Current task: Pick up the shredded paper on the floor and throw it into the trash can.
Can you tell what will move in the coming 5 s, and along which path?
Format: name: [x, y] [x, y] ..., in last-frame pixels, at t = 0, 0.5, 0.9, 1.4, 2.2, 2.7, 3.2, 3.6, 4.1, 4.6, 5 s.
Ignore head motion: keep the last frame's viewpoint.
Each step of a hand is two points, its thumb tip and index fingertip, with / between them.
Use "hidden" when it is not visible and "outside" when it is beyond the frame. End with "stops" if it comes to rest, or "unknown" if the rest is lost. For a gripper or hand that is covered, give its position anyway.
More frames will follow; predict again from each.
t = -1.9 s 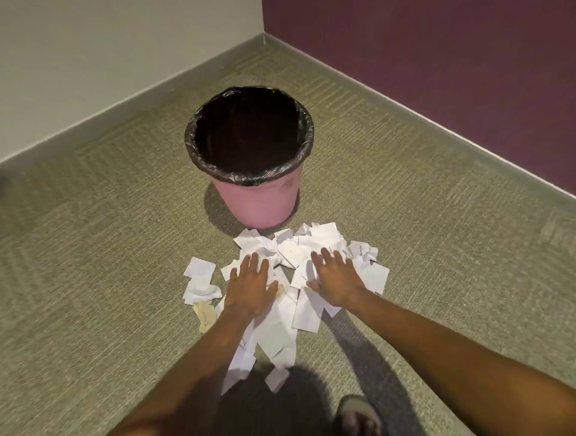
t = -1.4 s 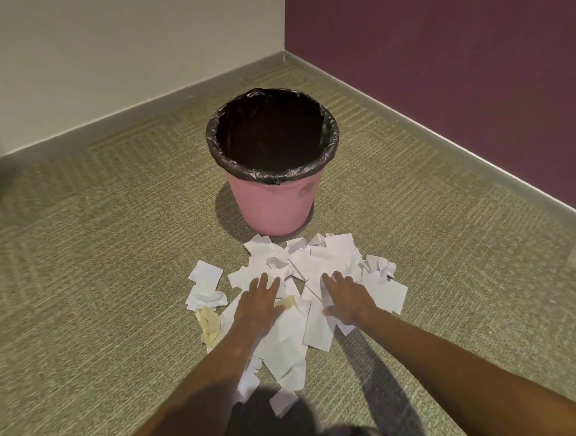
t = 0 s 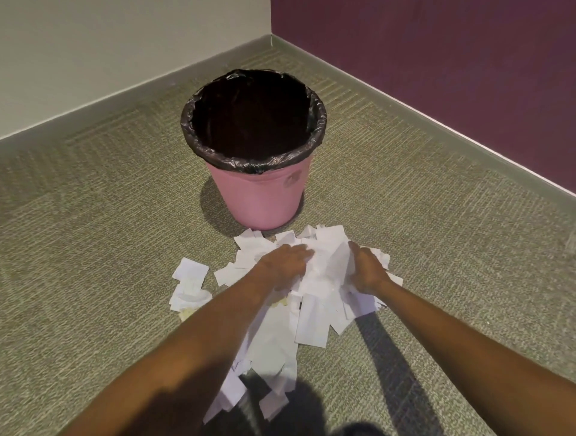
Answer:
bunch of white paper scraps: [304, 258] [293, 271] [252, 229] [248, 119] hidden hidden hidden hidden hidden hidden hidden
bunch of white paper scraps: [340, 263] [322, 271] [326, 246] [287, 111] hidden hidden hidden hidden hidden hidden hidden
bunch of white paper scraps: hidden hidden hidden hidden hidden [257, 326] [258, 315] [255, 297] [257, 293] [254, 280] [238, 208]
bunch of white paper scraps: hidden hidden hidden hidden hidden [313, 323] [319, 301] [327, 281] [343, 282] [335, 275] [325, 194]
left hand: [286, 282]/[297, 277] [281, 275]/[285, 276] [266, 224]/[263, 215] [234, 92]/[224, 101] [251, 325]/[231, 293] [249, 350]/[249, 301] [244, 307]/[244, 300] [237, 286]/[238, 291] [236, 280]/[236, 291] [243, 267]/[227, 279] [218, 191]/[215, 198]
right hand: [350, 279]/[350, 245] [339, 278]/[334, 270] [331, 255]/[329, 249] [283, 102]/[287, 105] [298, 303]/[299, 270] [317, 327]/[296, 279] [324, 291]/[319, 278] [334, 272]/[335, 270] [344, 265]/[345, 260] [335, 255]/[337, 240] [332, 175]/[334, 164]

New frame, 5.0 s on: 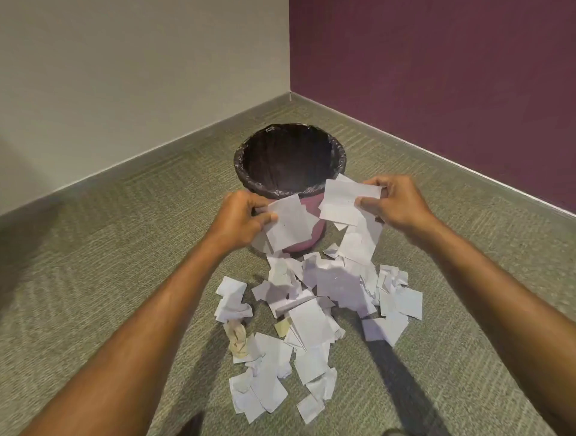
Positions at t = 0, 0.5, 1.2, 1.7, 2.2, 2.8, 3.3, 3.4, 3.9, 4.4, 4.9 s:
bunch of white paper scraps: [286, 224] [270, 149] hidden hidden hidden hidden hidden hidden hidden hidden hidden
bunch of white paper scraps: [353, 211] [315, 151] hidden hidden hidden hidden hidden hidden hidden hidden hidden
bunch of white paper scraps: [309, 324] [309, 324] [309, 324] [309, 324] [309, 324] [317, 317] [326, 322] [327, 321] [321, 305] [304, 272] [266, 146]
bunch of white paper scraps: hidden hidden [336, 281] [336, 281] [336, 281] [330, 282] [350, 283] [349, 288] [346, 285] [347, 264] [337, 163]
left hand: [272, 211]/[269, 217] [260, 146]/[254, 143] [261, 257]/[262, 261] [313, 332]/[301, 295] [308, 333]/[312, 297] [302, 327]/[307, 310] [326, 351]/[328, 306] [324, 344]/[330, 307] [309, 311]/[330, 298] [296, 262]/[294, 260] [262, 152]/[249, 142]
right hand: [357, 198]/[358, 190] [327, 149]/[328, 146] [325, 240]/[321, 241] [339, 301]/[333, 278] [340, 296]/[334, 260] [336, 290]/[329, 270] [355, 300]/[359, 285] [349, 304]/[357, 282] [348, 295]/[351, 287] [346, 259]/[350, 254] [339, 158]/[343, 153]

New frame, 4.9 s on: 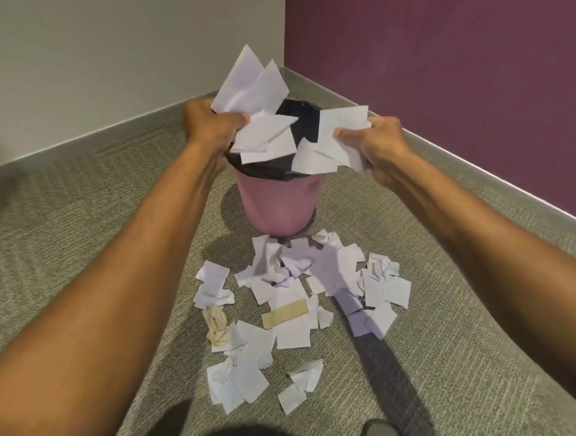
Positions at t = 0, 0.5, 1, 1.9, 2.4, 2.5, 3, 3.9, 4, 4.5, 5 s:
bunch of white paper scraps: [255, 110] [256, 130] hidden hidden hidden hidden hidden hidden hidden hidden hidden
bunch of white paper scraps: [335, 139] [304, 142] hidden hidden hidden hidden hidden hidden hidden hidden hidden
bunch of crumpled white paper scraps: [272, 259] [272, 259] [272, 259] [272, 259] [295, 252] [297, 252] [288, 251] [283, 148] [274, 124] [275, 141] hidden
bunch of white paper scraps: hidden hidden [324, 263] [324, 263] [323, 265] [324, 265] [346, 256] [341, 151] [337, 134] [303, 153] hidden
left hand: [251, 122]/[236, 109] [255, 126]/[234, 122] [228, 172]/[232, 195] [306, 260]/[284, 241] [293, 266]/[293, 255] [290, 265]/[293, 261] [286, 258]/[286, 249] [276, 165]/[272, 155] [272, 142]/[267, 134] [274, 121]/[261, 119] [231, 216]/[235, 227]
right hand: [337, 133]/[342, 129] [312, 118]/[323, 125] [337, 165]/[331, 170] [320, 281]/[329, 244] [327, 274]/[325, 255] [330, 271]/[328, 260] [354, 256]/[361, 261] [352, 146]/[353, 147] [347, 132]/[349, 135] [318, 123]/[321, 128] [317, 208]/[314, 208]

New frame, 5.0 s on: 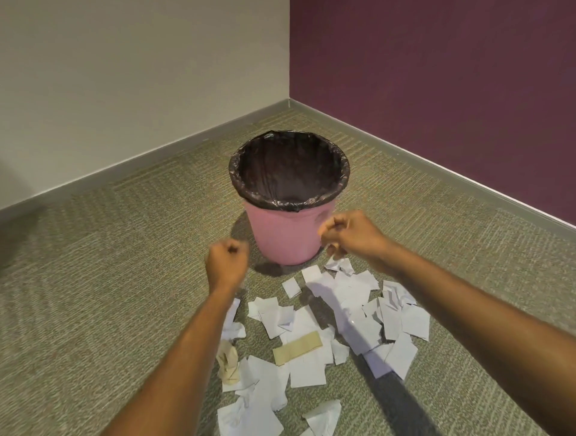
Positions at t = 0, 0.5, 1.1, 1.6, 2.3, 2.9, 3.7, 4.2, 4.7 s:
bunch of white paper scraps: [255, 396] [255, 396] [254, 418] [253, 423] [263, 358] [246, 208] hidden hidden hidden
bunch of white scraps with a tan strip: [299, 349] [299, 349] [297, 346] [305, 341] [310, 298] [333, 181] hidden hidden hidden
left hand: [242, 248]/[246, 260] [269, 390]/[258, 344] [260, 406]/[272, 353] [261, 393]/[268, 366] [274, 322]/[261, 326] [236, 187]/[236, 185] [260, 157]/[258, 173] [336, 330]/[334, 334] [366, 345]/[359, 295]
right hand: [328, 240]/[324, 240] [314, 358]/[317, 328] [308, 349]/[308, 331] [319, 343]/[312, 340] [320, 303]/[322, 290] [342, 188]/[347, 176] [335, 173]/[336, 173] [392, 284]/[391, 274] [375, 327]/[382, 288]

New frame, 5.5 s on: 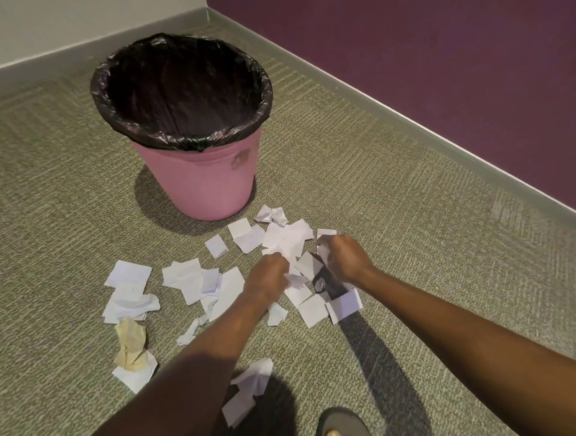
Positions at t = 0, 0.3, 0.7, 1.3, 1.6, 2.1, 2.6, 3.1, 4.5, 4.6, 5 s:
bunch of white paper scraps: [293, 277] [283, 240] [171, 102] hidden hidden hidden hidden hidden hidden hidden hidden
bunch of white paper scraps: [325, 250] [313, 224] [216, 50] hidden hidden hidden hidden hidden hidden hidden hidden
bunch of white paper scraps: [212, 288] [212, 288] [212, 288] [212, 288] [212, 288] [212, 288] [226, 289] [231, 280] hidden hidden hidden
bunch of white paper scraps: hidden hidden [276, 254] [276, 254] [276, 254] [276, 254] [265, 253] [267, 269] hidden hidden hidden
left hand: [284, 279]/[280, 277] [282, 248]/[278, 250] [191, 117]/[180, 99] [126, 102]/[113, 79] [140, 211]/[140, 209] [227, 316]/[208, 267] [223, 296]/[221, 283] [221, 288]/[221, 287] [147, 60]/[113, 50] [134, 72]/[107, 64] [115, 241]/[104, 236]
right hand: [338, 253]/[318, 240] [324, 207]/[313, 187] [261, 62]/[257, 24] [234, 72]/[224, 72] [278, 178]/[273, 180] [285, 244]/[288, 210] [277, 250]/[276, 226] [284, 240]/[274, 231] [229, 60]/[230, 69] [230, 76]/[228, 81] [227, 208]/[227, 208]

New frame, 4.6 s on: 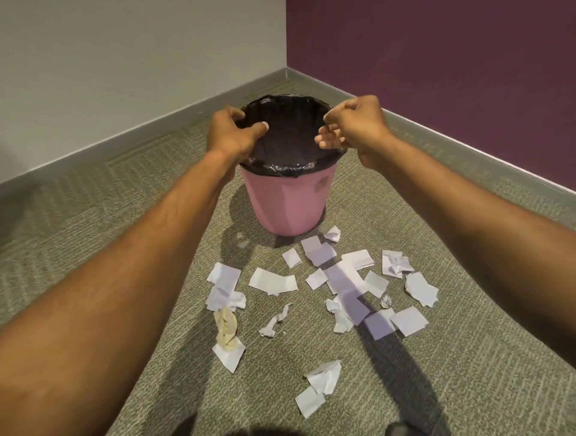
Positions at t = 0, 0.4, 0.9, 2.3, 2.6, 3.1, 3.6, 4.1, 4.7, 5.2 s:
small bunch of white paper scraps: [224, 287] [224, 287] [224, 287] [242, 281] [236, 281] [232, 165] [266, 159] hidden hidden hidden
flat white paper scraps: [273, 281] [273, 281] [273, 281] [263, 284] [285, 292] [287, 193] [285, 151] hidden hidden hidden
left hand: [263, 125]/[245, 120] [226, 243]/[218, 239] [251, 318]/[231, 279] [233, 296]/[236, 276] [236, 291]/[228, 286] [245, 171]/[235, 162] [280, 117]/[270, 117] [271, 263]/[268, 256] [315, 285]/[308, 261] [307, 273]/[306, 265]
right hand: [327, 124]/[325, 127] [313, 220]/[312, 221] [295, 285]/[279, 268] [275, 289]/[259, 273] [282, 286]/[281, 281] [292, 181]/[300, 184] [325, 126]/[322, 131] [336, 241]/[332, 233] [325, 264]/[307, 238] [329, 257]/[326, 255]

